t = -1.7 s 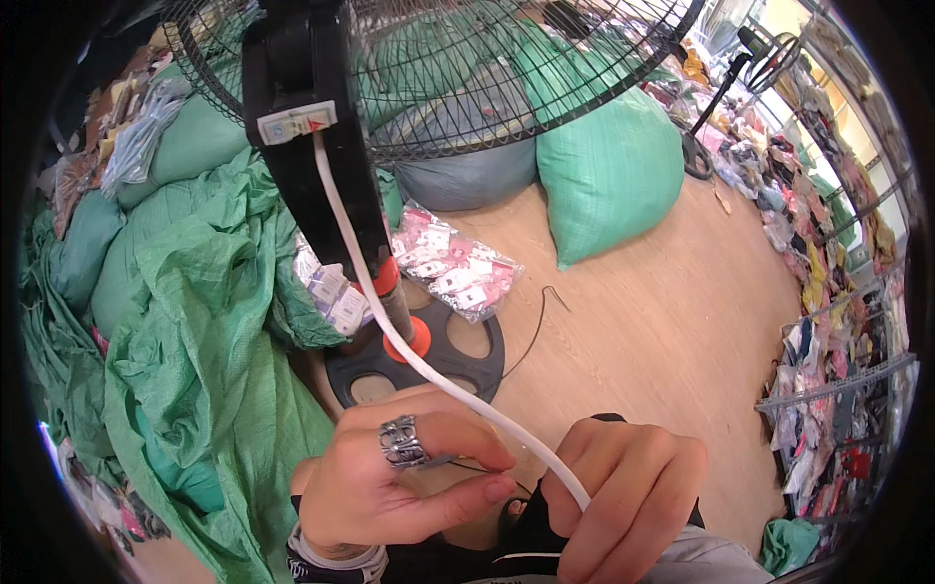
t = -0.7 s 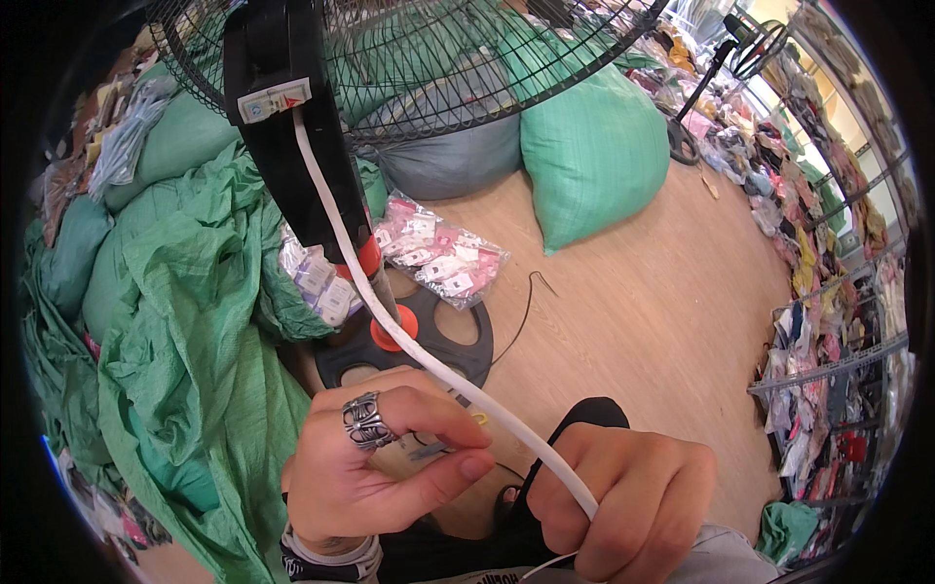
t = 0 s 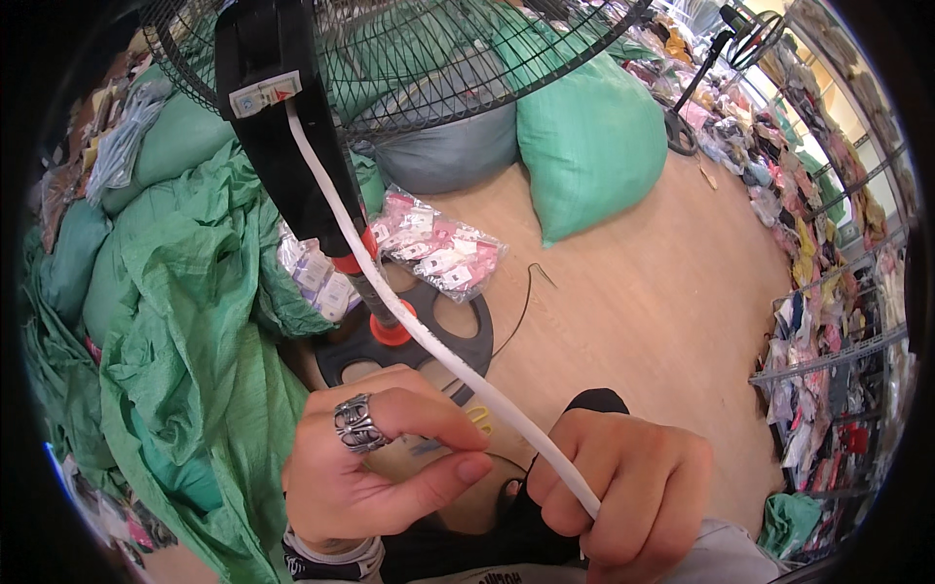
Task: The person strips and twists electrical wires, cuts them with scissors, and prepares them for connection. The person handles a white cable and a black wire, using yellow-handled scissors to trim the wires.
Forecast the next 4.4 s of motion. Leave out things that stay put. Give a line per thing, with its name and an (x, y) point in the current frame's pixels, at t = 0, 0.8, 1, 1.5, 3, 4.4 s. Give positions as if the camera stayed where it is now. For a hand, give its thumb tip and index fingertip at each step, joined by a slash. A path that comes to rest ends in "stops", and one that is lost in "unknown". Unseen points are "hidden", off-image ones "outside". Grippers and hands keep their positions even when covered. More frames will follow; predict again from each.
white fan power cable: (413, 330) (407, 242) (415, 247) (413, 249) (444, 318) (442, 310)
left hand: (485, 461)/(466, 442) (473, 400)/(449, 335) (483, 418)/(462, 357) (450, 382)/(450, 378) (380, 346)/(388, 346) unknown
right hand: outside (494, 353)/(502, 337) (503, 371)/(511, 349) (487, 373)/(488, 359) (647, 583)/(633, 565) (652, 534)/(648, 514)

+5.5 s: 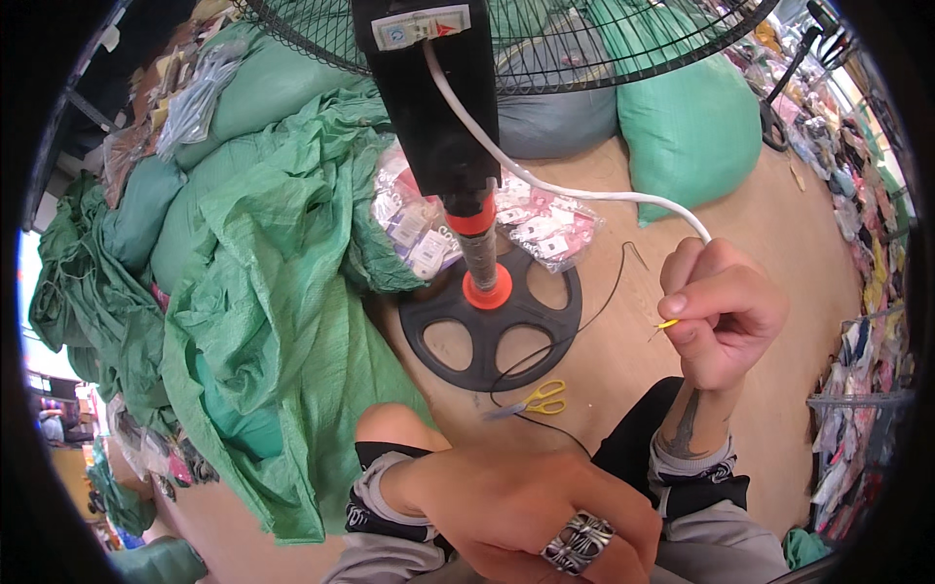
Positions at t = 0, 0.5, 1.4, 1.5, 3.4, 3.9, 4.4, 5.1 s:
white fan power cable: (570, 193) (580, 190) (577, 195) (568, 195) hidden hidden (508, 201) (566, 207)
left hand: outside (599, 582)/(606, 573) (610, 352)/(581, 311) (576, 331)/(585, 314) (563, 308)/(547, 308) (563, 294)/(552, 292) (532, 323)/(524, 286) (499, 337)/(497, 250)
right hand: (648, 327)/(666, 300) (653, 328)/(669, 309) (613, 333)/(628, 303) (608, 327)/(621, 302) unknown

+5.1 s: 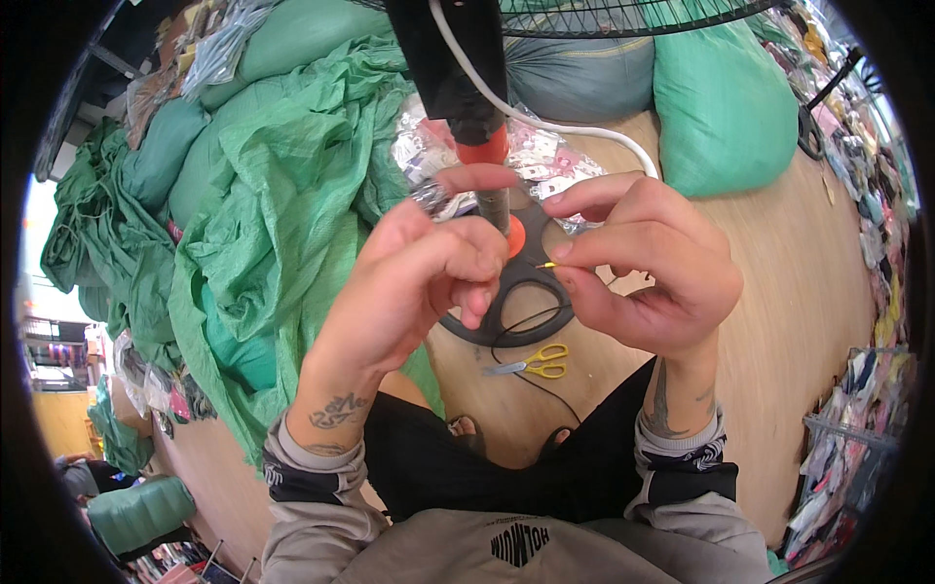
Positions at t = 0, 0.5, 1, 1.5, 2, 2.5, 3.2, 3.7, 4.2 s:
white fan power cable: (567, 128) (582, 133) (556, 117) (568, 127) (582, 138) (578, 137) (547, 155) (550, 174) (541, 164)
left hand: (486, 258)/(500, 178) (532, 291)/(545, 247) (542, 286)/(561, 256) (571, 269)/(574, 288) (474, 294)/(522, 256) (481, 291)/(507, 255) (587, 330)/(576, 300) (578, 313)/(578, 297) (553, 296)/(545, 280)
right hand: (560, 263)/(574, 247) (579, 283)/(580, 273) (606, 267)/(602, 236) (624, 252)/(631, 236) (546, 289)/(553, 283) (543, 283)/(553, 267) (754, 281)/(638, 123) (609, 313)/(673, 127) (616, 295)/(673, 133)

